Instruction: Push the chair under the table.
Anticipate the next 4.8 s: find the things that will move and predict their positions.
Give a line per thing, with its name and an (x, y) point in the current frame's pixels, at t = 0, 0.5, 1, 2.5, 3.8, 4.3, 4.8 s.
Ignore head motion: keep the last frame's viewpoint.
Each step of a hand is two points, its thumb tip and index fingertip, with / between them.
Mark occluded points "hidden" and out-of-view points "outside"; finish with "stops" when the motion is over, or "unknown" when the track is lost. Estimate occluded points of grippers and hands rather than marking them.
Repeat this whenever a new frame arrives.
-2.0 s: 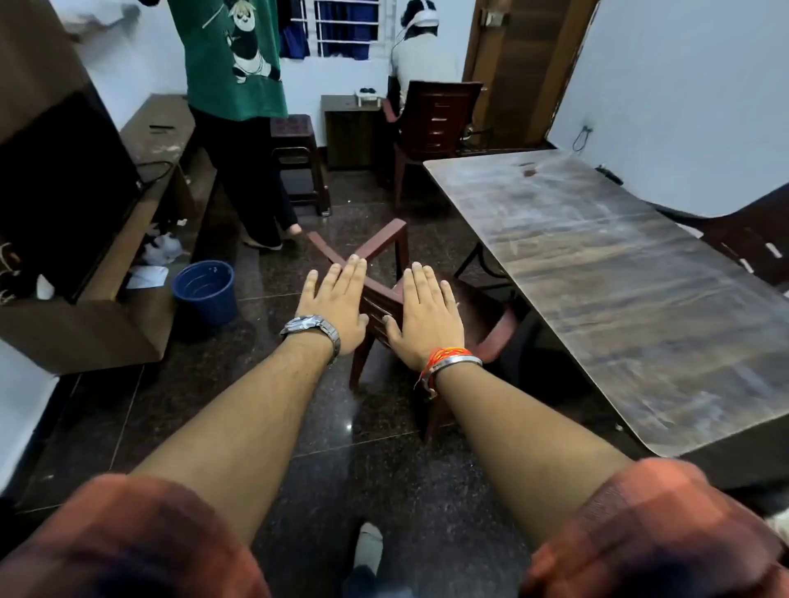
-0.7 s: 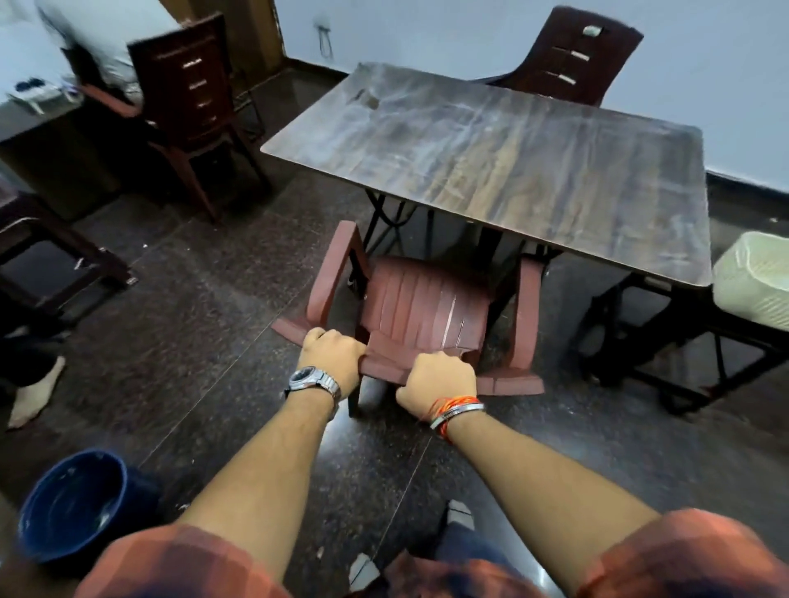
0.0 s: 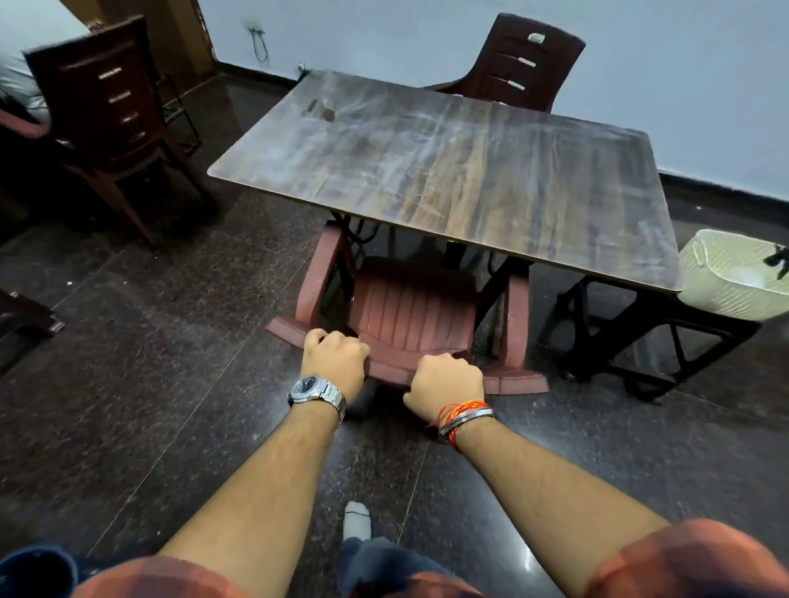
maroon plastic armchair: (413, 327) (406, 298) (396, 289) hidden hidden hidden hidden
left hand: (346, 362)/(362, 356) (347, 302)/(359, 307) (357, 316)/(355, 302) (200, 84)/(201, 79) (379, 15)/(391, 7) (458, 11)/outside (518, 22)/(542, 12)
right hand: (410, 384)/(425, 375) (403, 325)/(419, 318) (363, 317)/(393, 296) (223, 92)/(238, 85) (382, 17)/(394, 16) (464, 5)/(473, 7) (527, 8)/(532, 16)

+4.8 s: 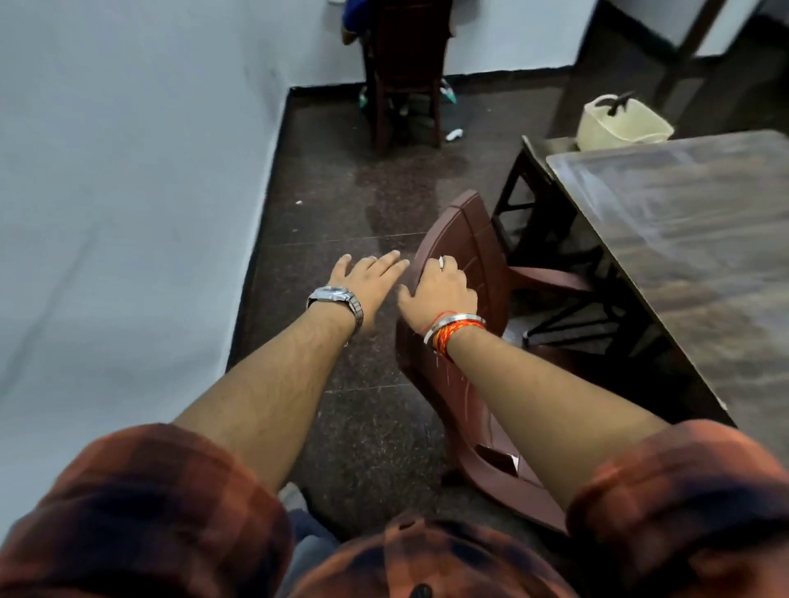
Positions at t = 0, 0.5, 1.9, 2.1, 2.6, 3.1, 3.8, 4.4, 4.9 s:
maroon plastic armchair: (493, 351) (493, 351) (457, 341) (442, 364) (435, 374) (492, 369) (544, 356) (563, 352) (550, 330)
left hand: (368, 328)/(402, 258) (404, 286)/(448, 258) (374, 278)/(379, 291) (350, 311)/(355, 322) (353, 331)/(361, 336) (412, 341)/(419, 347) (476, 333)/(486, 339) (499, 332)/(507, 336) (506, 310)/(550, 298)
right hand: (401, 288)/(427, 273) (400, 277)/(443, 270) (363, 325)/(374, 327) (340, 365)/(353, 365) (346, 388)/(358, 384) (411, 431)/(418, 414) (504, 400)/(505, 395) (530, 404)/(531, 400) (519, 306)/(541, 307)

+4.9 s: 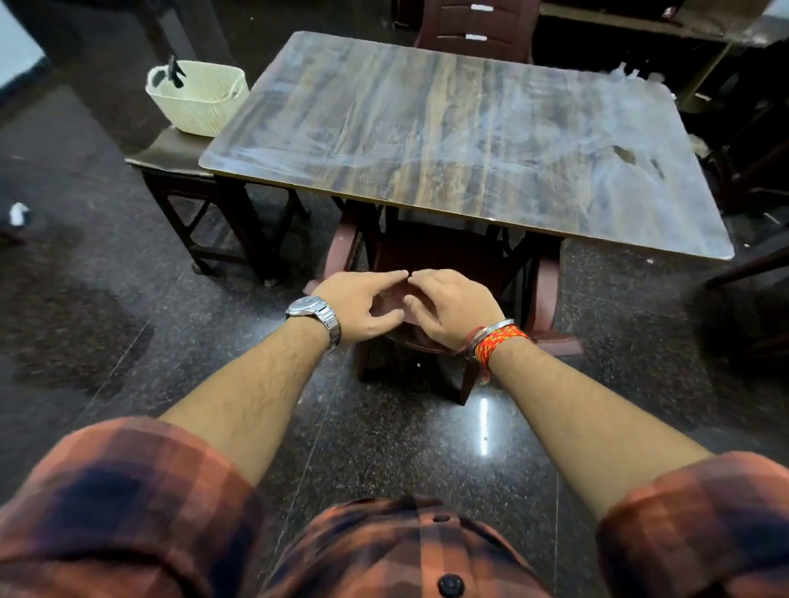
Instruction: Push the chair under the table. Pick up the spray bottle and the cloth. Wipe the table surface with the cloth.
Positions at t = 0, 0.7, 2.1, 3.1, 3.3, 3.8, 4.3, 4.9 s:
white spray bottle with black nozzle: (176, 80) (176, 80) (176, 80) (191, 87) (188, 72) (202, 55) (244, 93) (264, 107)
red and white checkered cloth: hidden (224, 97) (224, 97) (223, 89) (212, 65) (237, 37) (299, 86) (326, 94)
left hand: (402, 311)/(406, 269) (186, 186)/(163, 144) (160, 81)/(159, 81) (198, 80)/(196, 77) (197, 58)/(198, 60) (228, 17)/(222, 31) (280, 48)/(267, 60) (303, 60)/(294, 78)
right hand: (409, 300)/(413, 282) (208, 184)/(214, 147) (185, 76)/(196, 76) (226, 104)/(237, 104) (214, 74)/(232, 78) (256, 32)/(265, 45) (315, 76)/(350, 78) (307, 121)/(329, 113)

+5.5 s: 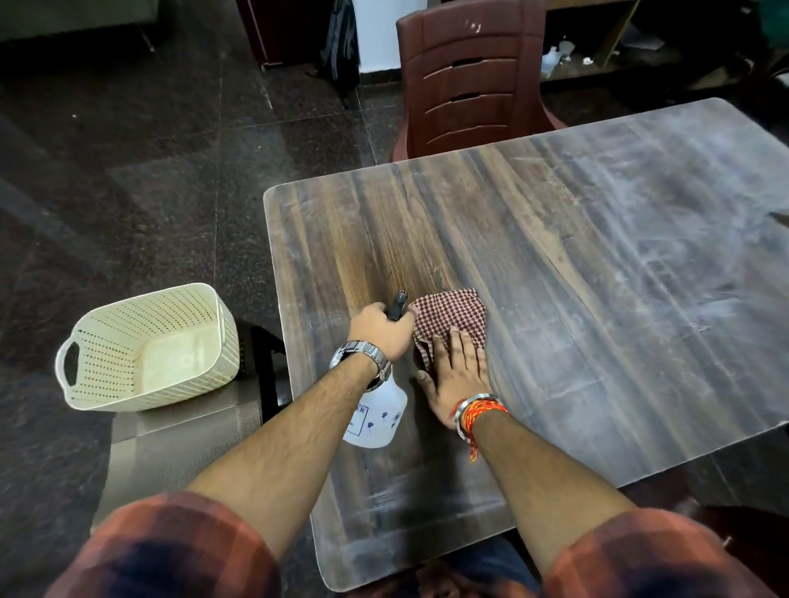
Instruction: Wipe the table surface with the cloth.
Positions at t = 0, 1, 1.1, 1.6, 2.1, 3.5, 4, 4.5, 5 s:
white spray bottle with black nozzle: (376, 398) (341, 392) (329, 380) (292, 321) (302, 308) (319, 430) (283, 564) (252, 515) (228, 451)
red and white checkered cloth: (448, 322) (355, 283) (339, 276) (290, 216) (335, 174) (373, 300) (476, 366) (357, 403) (314, 317)
left hand: (413, 305)/(400, 322) (336, 299)/(332, 317) (323, 289)/(320, 308) (285, 244)/(281, 265) (305, 240)/(300, 251) (337, 324)/(330, 341) (347, 451)/(338, 471) (307, 403)/(298, 420) (284, 349)/(276, 371)
right hand: (423, 368)/(439, 333) (347, 336)/(336, 310) (331, 327)/(321, 302) (277, 254)/(269, 233) (319, 202)/(319, 181) (363, 357)/(353, 328) (439, 398)/(452, 368) (332, 464)/(334, 423) (290, 370)/(294, 344)

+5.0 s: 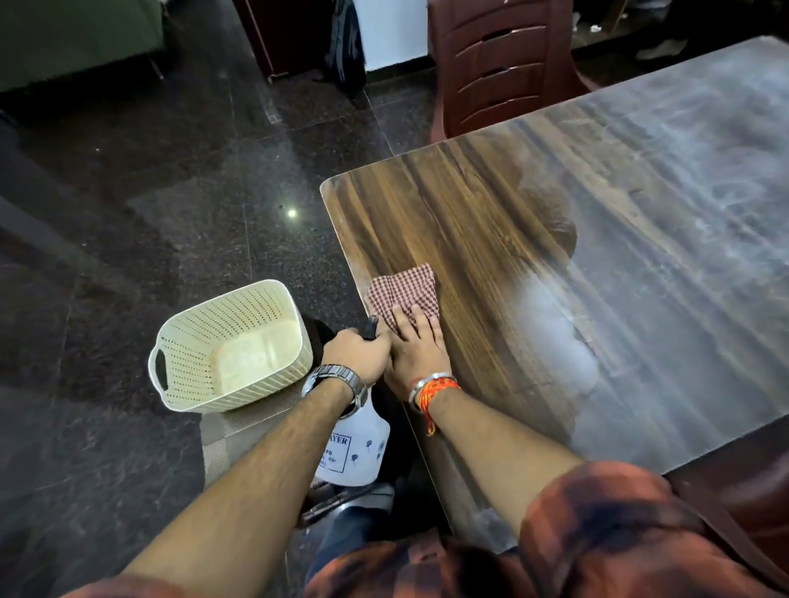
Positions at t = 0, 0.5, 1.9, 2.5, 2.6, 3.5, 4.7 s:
white spray bottle with black nozzle: (353, 429) (329, 418) (464, 525) (517, 441) (535, 430) (466, 433) (449, 446)
red and white checkered cloth: (404, 295) (397, 283) (614, 419) (664, 329) (673, 317) (480, 363) (569, 383)
left hand: (389, 325)/(377, 350) (379, 334)/(369, 348) (542, 444)/(524, 456) (575, 357)/(559, 374) (591, 347)/(575, 364) (487, 326)/(476, 342) (496, 352)/(482, 364)
right hand: (386, 350)/(382, 326) (378, 337)/(375, 303) (581, 463)/(584, 421) (629, 363)/(632, 333) (635, 348)/(638, 319) (485, 431)/(457, 402) (571, 449)/(557, 407)

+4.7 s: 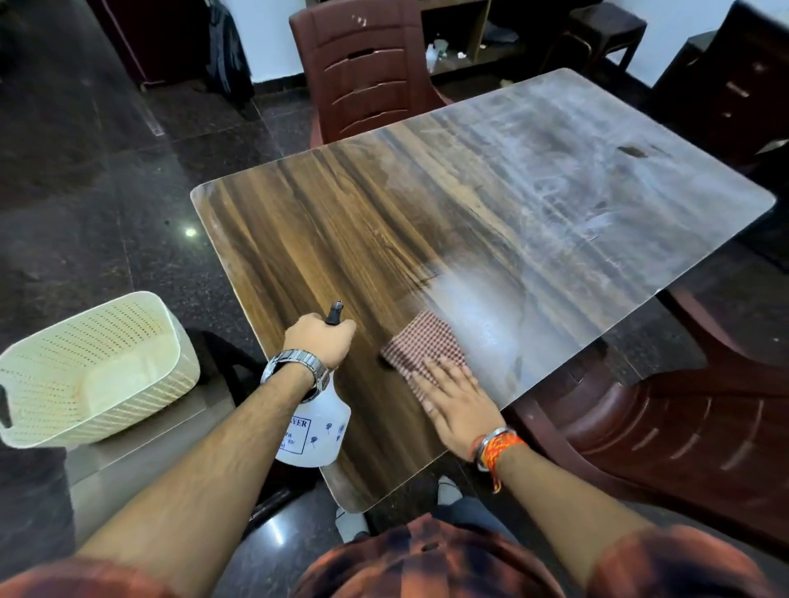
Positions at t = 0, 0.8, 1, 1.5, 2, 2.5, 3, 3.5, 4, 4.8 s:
white spray bottle with black nozzle: (314, 414) (426, 390) (436, 395) (433, 430) (453, 476) (621, 491) outside (774, 354) (783, 325) (782, 300)
red and white checkered cloth: (423, 346) (551, 265) (550, 262) (462, 324) (610, 346) (746, 404) outside outside outside (727, 192)
left hand: (349, 324)/(342, 338) (442, 305)/(436, 317) (448, 309)/(443, 321) (448, 331)/(443, 346) (487, 376)/(474, 390) (672, 399)/(655, 411) outside (779, 281)/(766, 297) (770, 250)/(762, 269) (749, 236)/(731, 258)
right hand: (427, 401)/(417, 369) (542, 297)/(535, 277) (540, 296)/(533, 277) (465, 380)/(452, 354) (600, 366)/(594, 357) outside/(758, 400) outside outside outside (745, 214)/(711, 205)

